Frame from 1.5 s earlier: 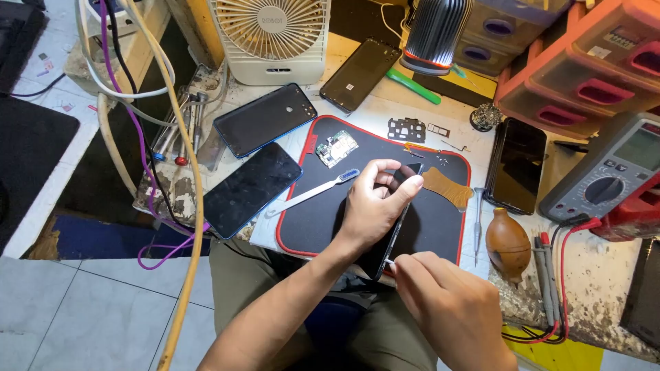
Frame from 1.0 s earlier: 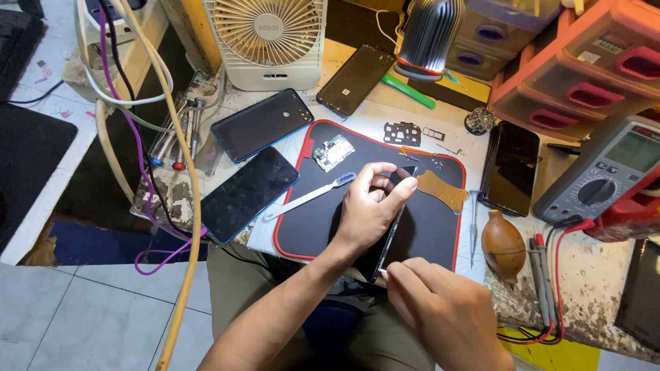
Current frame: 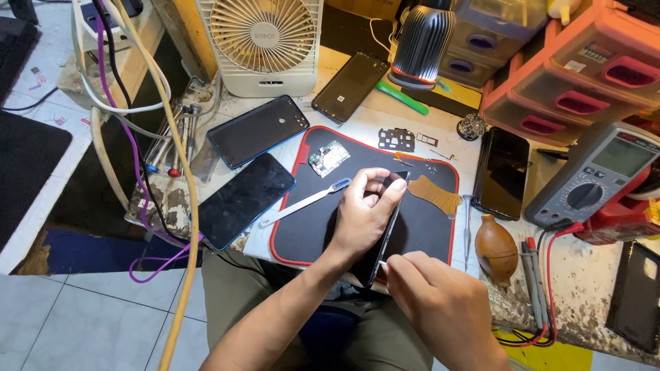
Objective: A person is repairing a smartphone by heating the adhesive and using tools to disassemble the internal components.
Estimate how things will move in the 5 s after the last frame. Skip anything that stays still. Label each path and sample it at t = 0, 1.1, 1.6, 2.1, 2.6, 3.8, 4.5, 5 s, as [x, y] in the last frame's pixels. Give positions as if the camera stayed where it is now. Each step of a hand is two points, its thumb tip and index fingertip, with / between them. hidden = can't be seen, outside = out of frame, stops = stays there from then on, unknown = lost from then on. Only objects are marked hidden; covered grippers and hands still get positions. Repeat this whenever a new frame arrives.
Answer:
opened smartphone with exposed battery: [387, 231] [386, 230] [383, 237] [381, 226] [382, 228] [364, 221] [389, 199] [392, 211]
brown rubber air blower: [496, 248] [496, 248] [496, 248] [496, 248] [496, 248] [496, 248] [565, 240] [440, 221]
metal tweezers: [384, 265] hidden hidden hidden hidden [568, 262] [598, 306] [598, 306]
left hand: [401, 185]/[392, 177] [396, 181]/[388, 174] [404, 189]/[390, 172] [387, 177]/[386, 174] [398, 183]/[389, 175] [368, 172]/[374, 177] [414, 148]/[402, 161] [426, 156]/[416, 167]
right hand: [390, 266]/[399, 276] [417, 199]/[410, 198] [419, 189]/[416, 188] [397, 240]/[411, 263] [393, 248]/[409, 272] [572, 263]/[577, 252] [614, 243]/[593, 212] [476, 188]/[467, 217]

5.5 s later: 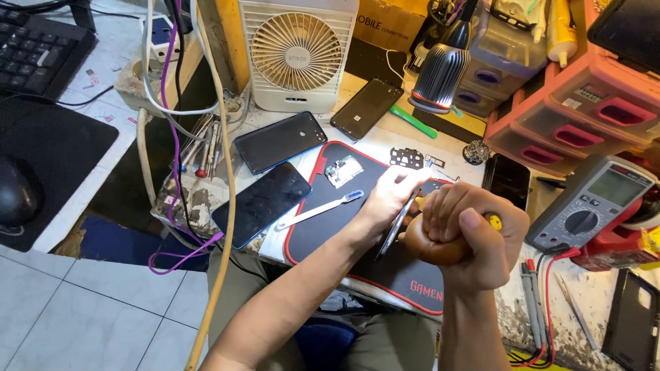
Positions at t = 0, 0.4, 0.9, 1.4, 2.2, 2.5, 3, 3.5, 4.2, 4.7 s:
opened smartphone with exposed battery: [397, 224] [399, 221] [397, 210] [384, 203] [397, 220] [406, 233] [406, 235] [400, 238] [401, 238] [409, 234]
brown rubber air blower: [435, 239] [417, 250] [425, 267] [443, 266] [536, 251] [569, 229] [527, 209] [511, 185] [510, 185] [555, 201]
left hand: [432, 176]/[421, 185] [426, 171]/[417, 182] [411, 164]/[410, 177] [365, 160]/[415, 170] [395, 175]/[431, 175] [408, 191]/[447, 198] [429, 209]/[451, 197] [429, 208]/[448, 195] [429, 209]/[448, 197] [413, 209]/[455, 208]
right hand: [459, 220]/[447, 243] [439, 241]/[418, 252] [451, 257]/[437, 275] [476, 261]/[452, 273] [598, 255]/[550, 247] [648, 239]/[593, 225] [561, 207]/[525, 228] [543, 176]/[508, 190] [541, 171]/[510, 192] [636, 195]/[575, 195]

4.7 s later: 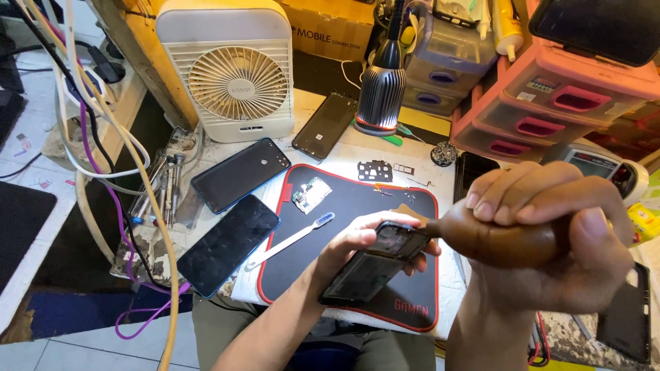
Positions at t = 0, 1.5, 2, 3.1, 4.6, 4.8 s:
opened smartphone with exposed battery: [373, 264] [373, 242] [376, 232] [380, 241] stops
brown rubber air blower: [500, 235] [585, 286] hidden [592, 289] stops
metal tweezers: [580, 325] [580, 325] hidden [419, 228] [425, 205] [416, 228]
left hand: [374, 238]/[418, 227] [358, 193]/[401, 187] [396, 235]/[410, 205] [379, 248]/[405, 214] [378, 248]/[395, 210] [380, 250]/[402, 214]
right hand: [582, 219]/[522, 222] [607, 268]/[637, 261] [572, 267]/[579, 254] [429, 229]/[411, 210] [430, 211]/[426, 203] [420, 233]/[409, 215]

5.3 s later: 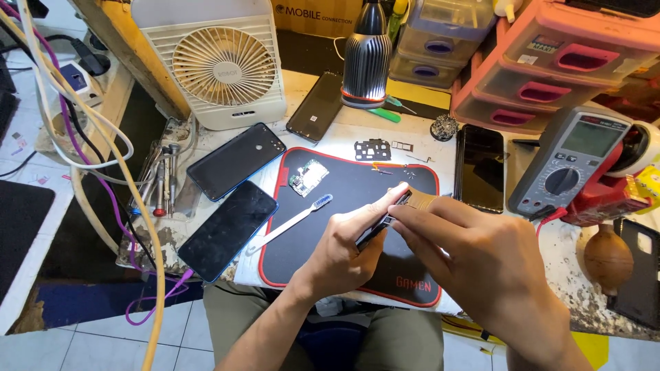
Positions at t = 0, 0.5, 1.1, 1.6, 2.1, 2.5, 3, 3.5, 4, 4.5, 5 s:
opened smartphone with exposed battery: [379, 224] [379, 220] [348, 234] [341, 240] [341, 228] [339, 230] [340, 232] [344, 236] [348, 241] [352, 244] [359, 249]
metal tweezers: hidden hidden [440, 190] [389, 242] [397, 293] [398, 294] [402, 300] [398, 298] [394, 292] [397, 273] [408, 270]
left hand: [380, 230]/[402, 189] [377, 230]/[399, 188] [363, 228]/[381, 198] [344, 222]/[345, 200] [341, 216]/[339, 190] [344, 220]/[339, 195] [346, 223]/[337, 192] [350, 226]/[327, 185] [353, 229]/[331, 183] [361, 233]/[338, 183] [369, 239]/[351, 185]
right hand: [405, 227]/[394, 212] [404, 221]/[392, 207] [428, 191]/[421, 186] [389, 238]/[381, 230] [389, 279]/[376, 269] [386, 274]/[375, 267] [384, 267]/[378, 260] [382, 265]/[377, 261] [379, 252]/[374, 248] [381, 222]/[373, 220] [392, 217]/[383, 213]

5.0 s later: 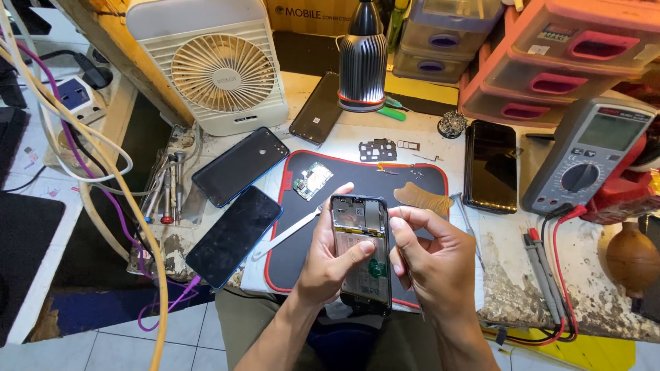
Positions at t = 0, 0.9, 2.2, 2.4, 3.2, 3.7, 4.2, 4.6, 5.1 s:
opened smartphone with exposed battery: [361, 254] [375, 266] [377, 267] [357, 254] stops
metal tweezers: [411, 275] [433, 236] [434, 229] [515, 277] [477, 341] [481, 343] [481, 347] [499, 348] [496, 342]
left hand: [371, 243]/[352, 188] [384, 269]/[373, 201] [387, 265]/[375, 199] [368, 245]/[348, 189] [365, 247]/[341, 194] stops
right hand: [394, 220]/[385, 216] [416, 228]/[425, 253] [421, 218]/[416, 234] [501, 268]/[495, 272] [471, 333]/[469, 326] [473, 333]/[473, 324] [470, 332]/[471, 321] [490, 341]/[490, 333] [482, 328]/[483, 321]

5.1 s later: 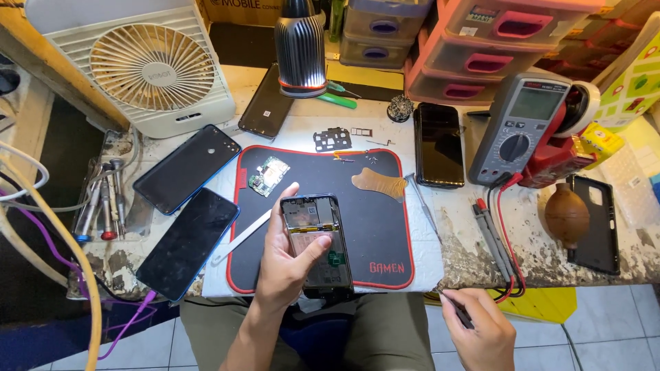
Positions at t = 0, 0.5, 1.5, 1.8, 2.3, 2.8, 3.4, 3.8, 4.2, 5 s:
opened smartphone with exposed battery: [317, 244] [315, 244] [284, 232] [286, 237] [289, 241] [283, 236] [282, 223] [296, 234] stops
metal tweezers: [458, 309] [452, 307] [354, 335] [348, 326] [364, 320] [360, 318] [344, 330] [376, 322] [373, 323] [372, 314]
left hand: [327, 236]/[297, 187] [327, 236]/[297, 186] [275, 212]/[280, 194] [263, 214]/[259, 197] [264, 219]/[249, 205] [261, 218]/[240, 206] [255, 204]/[239, 196] [275, 215]/[254, 194] [277, 218]/[254, 195] [282, 215]/[254, 188]
right hand: [445, 298]/[446, 292] [442, 295]/[440, 292] [339, 302]/[331, 294] [349, 290]/[336, 275] [362, 267]/[347, 259] [357, 266]/[344, 258] [334, 286]/[326, 282] [376, 275]/[365, 264] [369, 278]/[360, 267] [368, 273]/[358, 266]

